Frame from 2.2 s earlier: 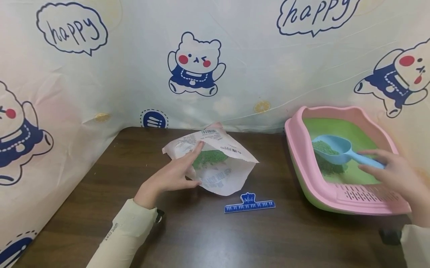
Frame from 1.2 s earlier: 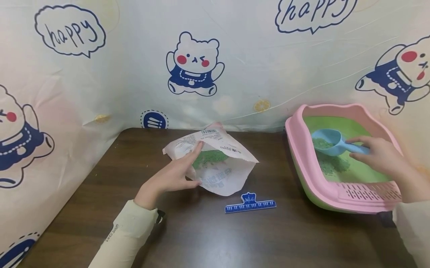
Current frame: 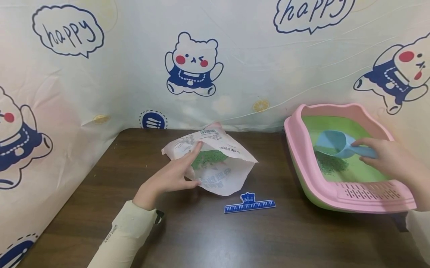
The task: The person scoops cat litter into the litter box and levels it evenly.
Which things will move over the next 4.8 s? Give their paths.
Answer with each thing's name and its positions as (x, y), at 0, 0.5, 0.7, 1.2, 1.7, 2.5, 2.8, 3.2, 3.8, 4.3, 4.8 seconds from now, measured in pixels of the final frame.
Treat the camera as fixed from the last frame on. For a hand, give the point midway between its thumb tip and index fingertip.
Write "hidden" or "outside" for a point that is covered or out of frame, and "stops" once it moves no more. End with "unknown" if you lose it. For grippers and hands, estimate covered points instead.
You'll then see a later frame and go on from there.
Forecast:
light blue plastic scoop: (342, 146) (350, 148) (354, 150) (362, 148) (355, 145) (309, 152) (291, 159) (271, 168) (251, 180) (246, 174) (240, 171)
right hand: (350, 153) (359, 156) (364, 157) (376, 158) (372, 158) (326, 172) (309, 179) (287, 185) (265, 191) (256, 184) (247, 180)

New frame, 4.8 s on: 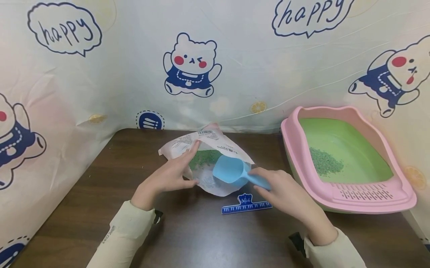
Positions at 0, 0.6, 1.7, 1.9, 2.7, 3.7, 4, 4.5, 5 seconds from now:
light blue plastic scoop: (239, 172) (230, 169) (222, 165) (219, 163) (213, 159) (214, 163) (216, 164) (218, 165) (223, 168)
right hand: (245, 181) (234, 177) (224, 172) (221, 170) (215, 164) (218, 170) (222, 173) (229, 175) (238, 180)

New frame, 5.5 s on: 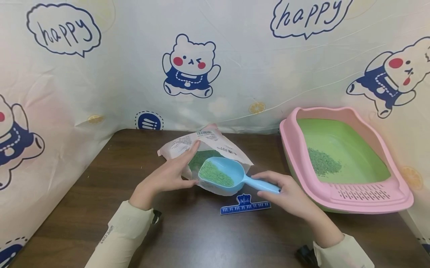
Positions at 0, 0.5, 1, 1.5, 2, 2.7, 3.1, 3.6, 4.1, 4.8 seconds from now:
light blue plastic scoop: (232, 175) (242, 177) (250, 178) (262, 174) (280, 172) (315, 163) (332, 159) (347, 156) (353, 157) (353, 162)
right hand: (249, 185) (260, 188) (271, 188) (284, 186) (303, 187) (337, 181) (354, 178) (365, 172) stops

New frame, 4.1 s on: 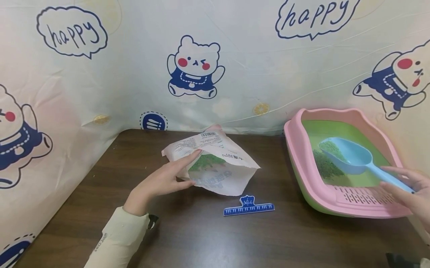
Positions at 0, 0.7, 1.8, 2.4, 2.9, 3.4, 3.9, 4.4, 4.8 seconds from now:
light blue plastic scoop: (359, 159) (359, 165) hidden (368, 168) (372, 170) (350, 156) (323, 139) (276, 147) (266, 155)
left hand: (191, 168) (190, 169) (188, 168) (189, 168) (189, 168) (184, 176) (174, 184) (167, 182) (166, 183)

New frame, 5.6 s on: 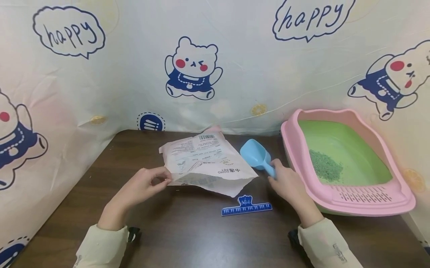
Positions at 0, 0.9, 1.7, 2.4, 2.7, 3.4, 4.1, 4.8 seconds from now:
light blue plastic scoop: (259, 157) (272, 159) stops
left hand: (164, 183) (165, 179) (161, 187) (152, 188) (153, 187) (190, 173) (208, 174) (201, 174)
right hand: (265, 170) (248, 171) (246, 174) (248, 169) (246, 161) (242, 150) stops

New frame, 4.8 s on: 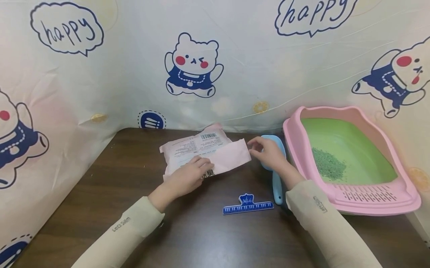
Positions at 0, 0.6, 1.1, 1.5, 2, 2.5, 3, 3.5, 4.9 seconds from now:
blue piano-key bag clip: (248, 205) (248, 205) (248, 205) (248, 205) (248, 205) (248, 205) (248, 205) (248, 206) (248, 171)
left hand: (202, 173) (198, 171) (190, 170) (183, 170) (172, 172) (165, 176) stops
right hand: (243, 149) (217, 171) (216, 172) (224, 168) (222, 164) (225, 163) (236, 176) (238, 200) (247, 172)

